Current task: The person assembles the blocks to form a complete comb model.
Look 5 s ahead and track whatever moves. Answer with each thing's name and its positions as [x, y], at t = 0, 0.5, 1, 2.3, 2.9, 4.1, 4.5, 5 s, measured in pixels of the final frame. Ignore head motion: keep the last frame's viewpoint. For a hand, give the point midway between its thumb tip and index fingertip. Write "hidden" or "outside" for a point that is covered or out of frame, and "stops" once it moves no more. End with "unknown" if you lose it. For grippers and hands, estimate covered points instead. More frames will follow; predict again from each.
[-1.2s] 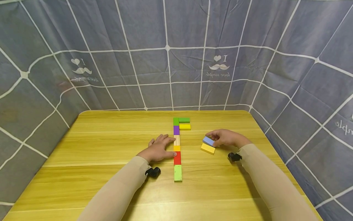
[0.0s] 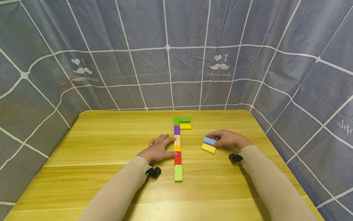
light blue rectangular block: [210, 141] [209, 141] [209, 139] [193, 133] [189, 133] stops
right hand: [208, 142] [209, 142] [209, 141] [193, 133] [189, 134] stops

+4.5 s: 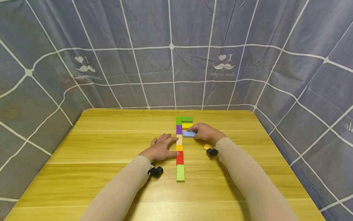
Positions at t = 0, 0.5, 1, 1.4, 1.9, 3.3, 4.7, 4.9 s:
right hand: [189, 135] [189, 135] [189, 135] [189, 135] [194, 134] [203, 142] [209, 150] [210, 151]

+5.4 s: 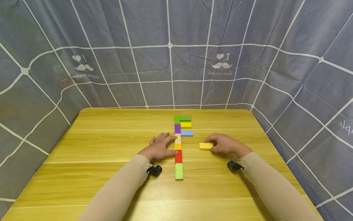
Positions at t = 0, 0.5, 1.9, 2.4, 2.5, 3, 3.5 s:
golden yellow rectangular block: [206, 146] [201, 144] [188, 144] stops
right hand: [206, 147] [200, 145] [188, 145] stops

